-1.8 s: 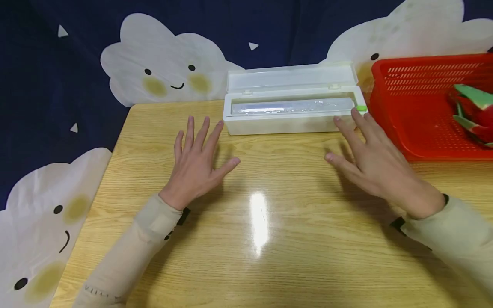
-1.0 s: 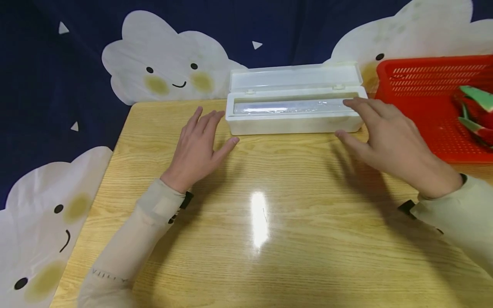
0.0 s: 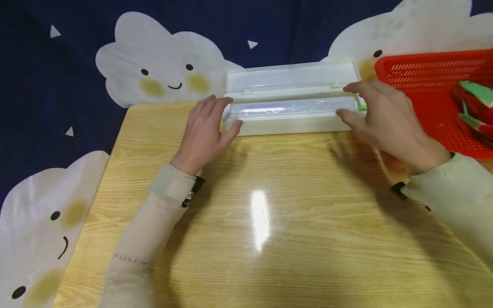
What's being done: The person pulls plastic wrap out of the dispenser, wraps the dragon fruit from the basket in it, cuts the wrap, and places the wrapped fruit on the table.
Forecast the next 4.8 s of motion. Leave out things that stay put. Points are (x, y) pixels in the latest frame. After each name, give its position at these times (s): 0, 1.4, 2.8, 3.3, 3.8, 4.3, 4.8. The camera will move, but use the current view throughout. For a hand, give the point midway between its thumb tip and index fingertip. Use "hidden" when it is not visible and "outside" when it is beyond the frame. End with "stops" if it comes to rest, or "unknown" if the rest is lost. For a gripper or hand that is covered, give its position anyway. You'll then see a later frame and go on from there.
left hand: (238, 112) (255, 107) (252, 112) (255, 110) (250, 107) stops
right hand: (345, 100) (338, 99) (335, 95) (329, 101) stops

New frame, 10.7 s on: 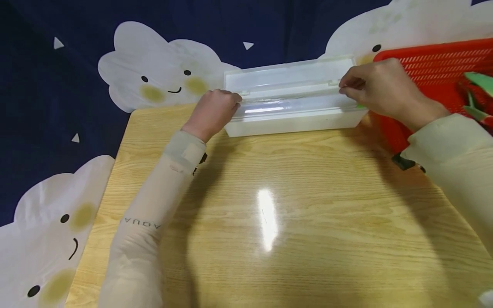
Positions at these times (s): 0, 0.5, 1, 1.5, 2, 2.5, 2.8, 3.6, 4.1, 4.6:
right hand: (344, 89) (344, 88) (342, 95) (342, 100) (344, 97) (349, 98) (353, 99) (360, 99) (365, 97) (369, 94)

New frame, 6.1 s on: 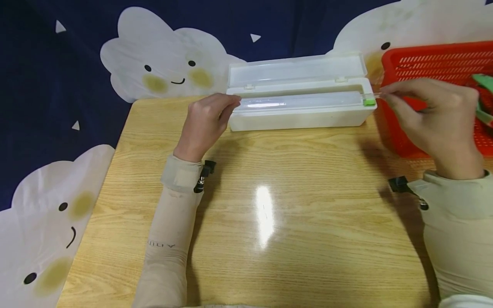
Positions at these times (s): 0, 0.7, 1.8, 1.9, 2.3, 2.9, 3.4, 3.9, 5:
clear plastic wrap: (304, 100) (305, 100) (305, 99) (305, 99) (305, 99) (305, 98) (304, 100) (304, 104) (306, 112)
left hand: (241, 102) (241, 101) (238, 101) (238, 100) (238, 101) (238, 102) (237, 102) (235, 108) (233, 126)
right hand: (388, 88) (391, 84) (396, 83) (397, 82) (399, 82) (400, 83) (401, 87) (404, 94) (414, 115)

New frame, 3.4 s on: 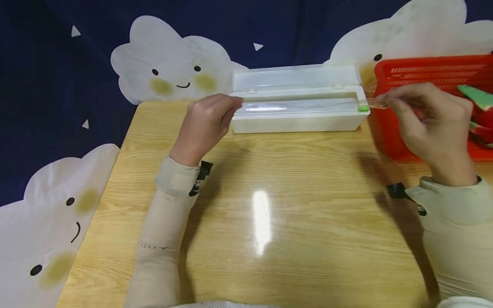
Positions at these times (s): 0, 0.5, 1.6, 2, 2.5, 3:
clear plastic wrap: (303, 104) (304, 107) (306, 115) (306, 119) (305, 122) (304, 125)
left hand: (243, 105) (240, 110) (238, 127) (239, 134) (238, 140) (240, 145)
right hand: (390, 94) (393, 100) (401, 119) (404, 129) (401, 138) (401, 144)

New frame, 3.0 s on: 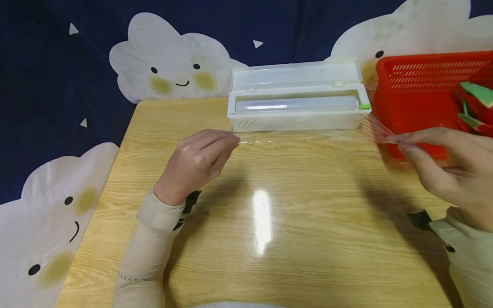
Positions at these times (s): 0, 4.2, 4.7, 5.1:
clear plastic wrap: (305, 123) (309, 138) (306, 146) (307, 150)
left hand: (239, 143) (243, 170) (241, 184) (244, 190)
right hand: (404, 143) (407, 178) unknown

